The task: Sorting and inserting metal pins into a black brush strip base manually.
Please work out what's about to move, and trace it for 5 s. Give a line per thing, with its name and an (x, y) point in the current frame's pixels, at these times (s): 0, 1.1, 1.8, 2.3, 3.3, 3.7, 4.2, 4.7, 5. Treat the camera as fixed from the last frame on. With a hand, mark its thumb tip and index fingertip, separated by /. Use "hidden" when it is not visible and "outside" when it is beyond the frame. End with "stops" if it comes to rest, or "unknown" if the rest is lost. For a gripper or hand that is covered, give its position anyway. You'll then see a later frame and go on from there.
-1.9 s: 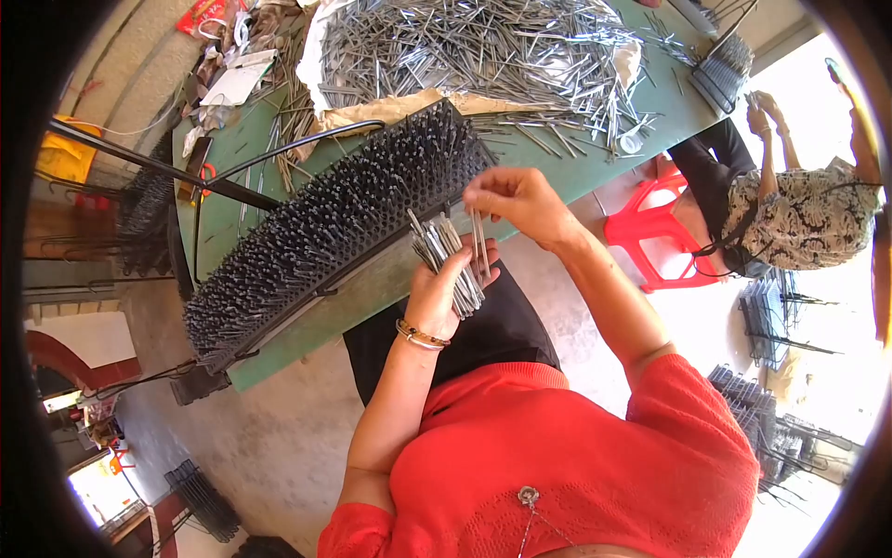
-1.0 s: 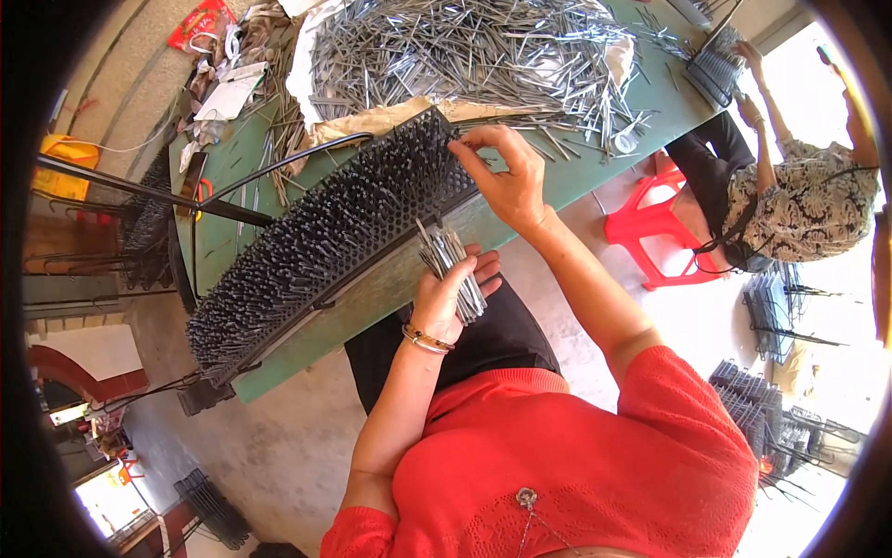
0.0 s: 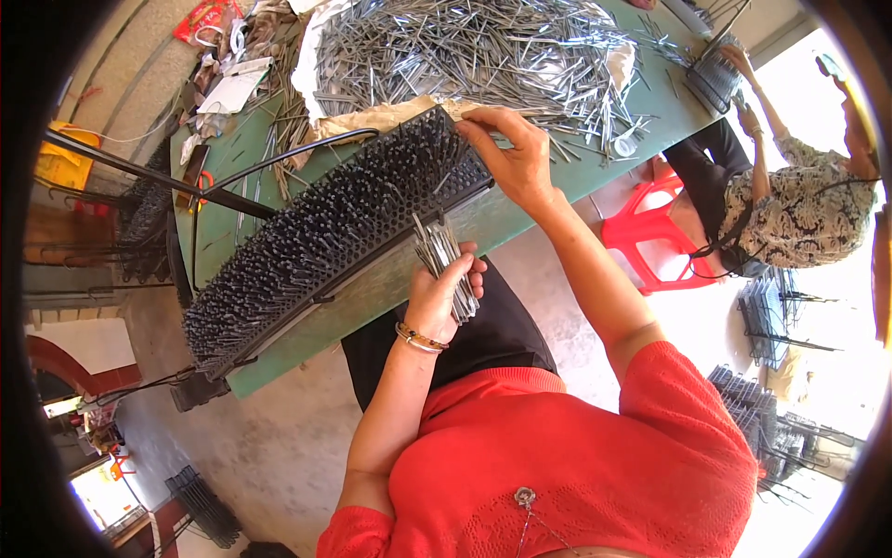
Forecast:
few metal pins: hidden hidden hidden hidden (480, 258) (476, 149) (467, 146) stops
right hand: (465, 130)/(469, 116) (454, 185)/(446, 164) (467, 133)/(468, 118) (452, 143)/(450, 129) (468, 224)/(466, 223) (488, 120)/(483, 114) (474, 122)/(473, 112) (475, 124)/(473, 114) (477, 132)/(474, 121)

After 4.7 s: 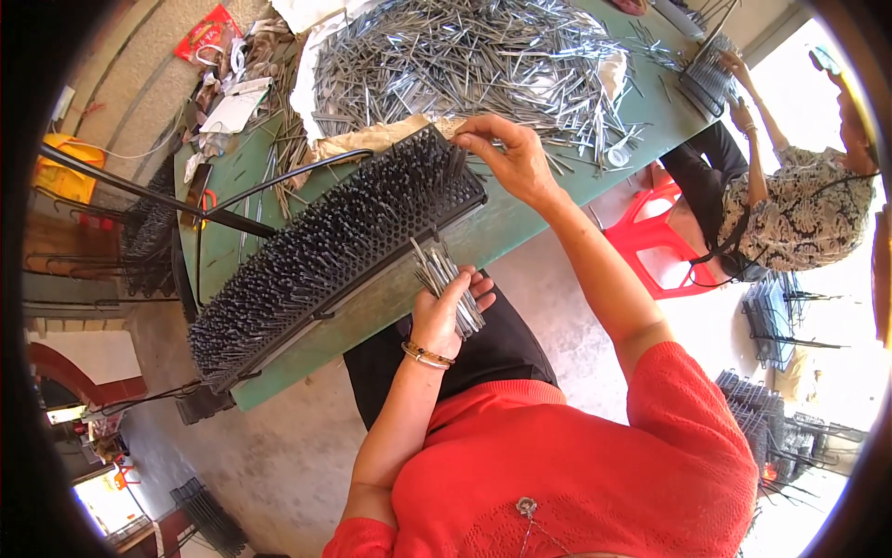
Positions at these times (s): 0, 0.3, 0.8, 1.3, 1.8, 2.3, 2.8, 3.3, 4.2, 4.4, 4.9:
right hand: (464, 142)/(462, 132) (467, 150)/(464, 139) (454, 153)/(452, 143) (457, 165)/(449, 152) (466, 149)/(459, 137) (446, 154)/(442, 141) (437, 186)/(429, 173) (453, 234)/(457, 237) (454, 160)/(460, 149) (449, 172)/(451, 159) (454, 167)/(451, 145)

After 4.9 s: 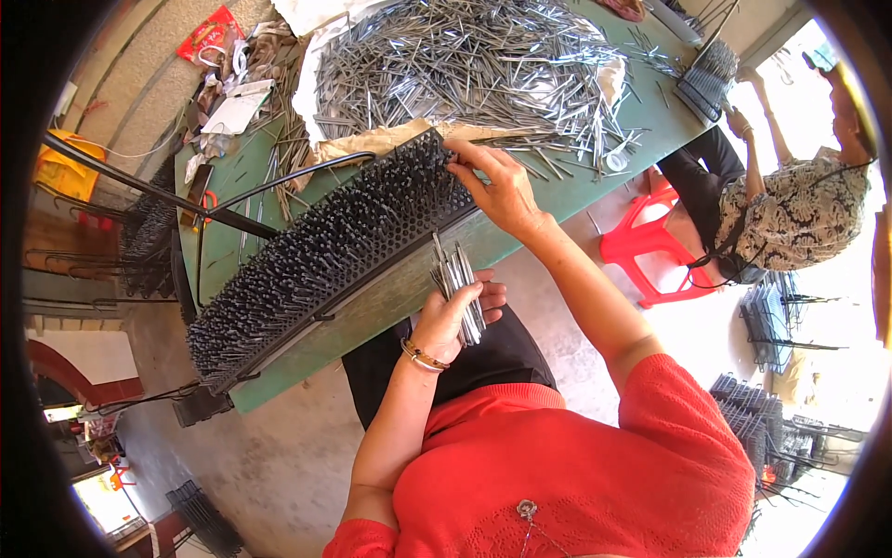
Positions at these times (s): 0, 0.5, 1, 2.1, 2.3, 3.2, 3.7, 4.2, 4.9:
bundle of metal pins: (459, 290) (456, 286) (454, 287) (437, 283) (438, 289) (427, 305) (405, 320) (399, 329) (379, 343)
left hand: (478, 286)/(491, 277) (476, 281)/(486, 264) (471, 281)/(479, 273) (454, 276)/(465, 271) (456, 277)/(466, 274) (442, 293)/(455, 285) (417, 309)/(429, 297) (409, 321)/(423, 303) (388, 337)/(404, 321)
right hand: (455, 170)/(452, 148) (453, 175)/(448, 157) (454, 169)/(452, 156) (451, 232)/(453, 225) (452, 247)/(450, 246) (390, 200)/(385, 184) (394, 228)/(375, 213) (393, 228)/(384, 212) (369, 305)/(372, 301)

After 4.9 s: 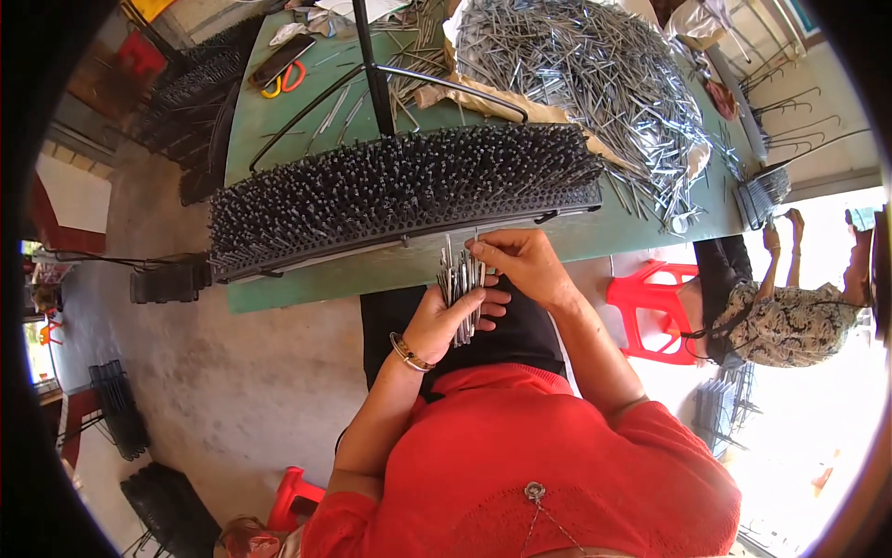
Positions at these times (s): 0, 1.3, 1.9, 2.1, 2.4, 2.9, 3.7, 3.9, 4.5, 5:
left hand: (481, 288)/(493, 278) (472, 290)/(481, 280) (481, 291)/(493, 281) (484, 291)/(496, 282) (477, 280)/(492, 272) (475, 279)/(487, 271) (480, 272)/(492, 267) (487, 279)/(499, 276) (489, 283)/(501, 275) (491, 270)/(504, 265)
right hand: (476, 250)/(471, 246) (477, 198)/(479, 178) (470, 208)/(465, 187) (471, 207)/(467, 187) (472, 205)/(467, 183) (479, 204)/(478, 183) (515, 196)/(512, 182) (500, 184)/(501, 168) (487, 206)/(485, 187) (515, 215)/(507, 213)

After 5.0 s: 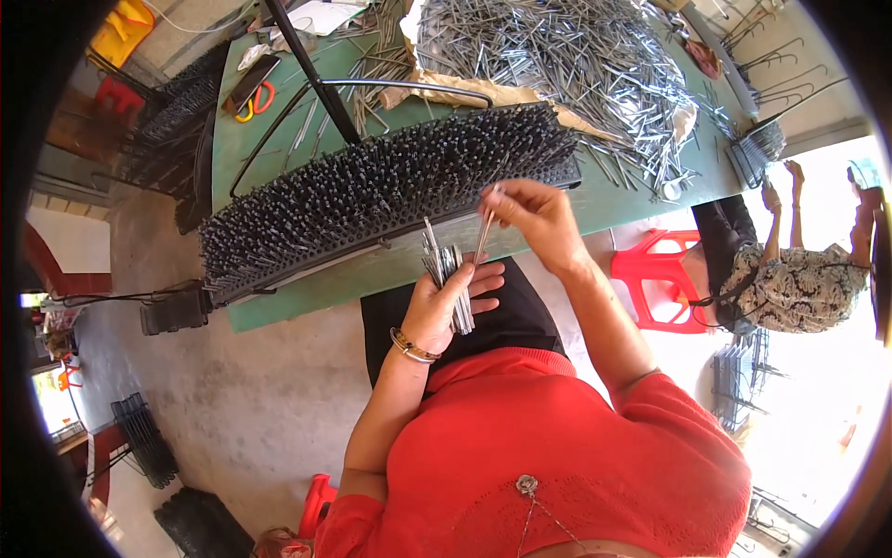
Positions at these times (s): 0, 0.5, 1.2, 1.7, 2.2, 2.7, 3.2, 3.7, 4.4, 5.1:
bundle of metal pins: (449, 279) (463, 283) (481, 282) (483, 278) (483, 282) (485, 276) (470, 269) (474, 276) (477, 279) (480, 281)
few metal pins: (485, 230) (480, 177) hidden hidden hidden hidden hidden hidden hidden hidden
few metal pins: hidden hidden hidden hidden hidden (499, 276) (509, 243) (512, 171) (511, 175) hidden
left hand: (470, 262)/(485, 255) (480, 278)/(492, 271) (499, 285)/(508, 280) (505, 274)/(512, 270) (496, 272)/(509, 272) (497, 264)/(513, 261) (485, 252)/(499, 251) (492, 265)/(504, 263) unknown
right hand: (487, 204)/(480, 202) (488, 167)/(487, 150) (476, 239)/(474, 246) (530, 163)/(534, 135) (491, 180)/(493, 159) (494, 235)/(492, 239) (516, 206)/(511, 206) (526, 153)/(523, 145) (526, 160)/(525, 151) (507, 181)/(505, 165)

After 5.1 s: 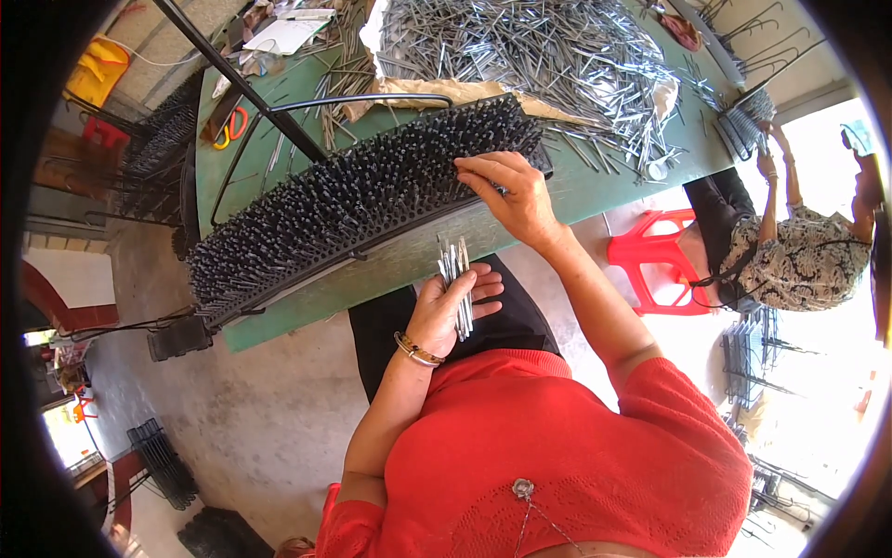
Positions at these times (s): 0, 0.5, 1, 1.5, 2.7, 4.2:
bundle of metal pins: (456, 285) (471, 280) (463, 276) (463, 279) (478, 283) (484, 280)
left hand: (471, 272)/(487, 268) (483, 266)/(499, 261) (479, 265)/(492, 256) (480, 260)/(495, 255) (490, 267)/(509, 263) (500, 263)/(517, 262)
right hand: (469, 181)/(465, 165) (488, 147)/(483, 132) (480, 167)/(479, 150) (483, 217)/(484, 229) (501, 159)/(499, 141) (523, 130)/(520, 121)

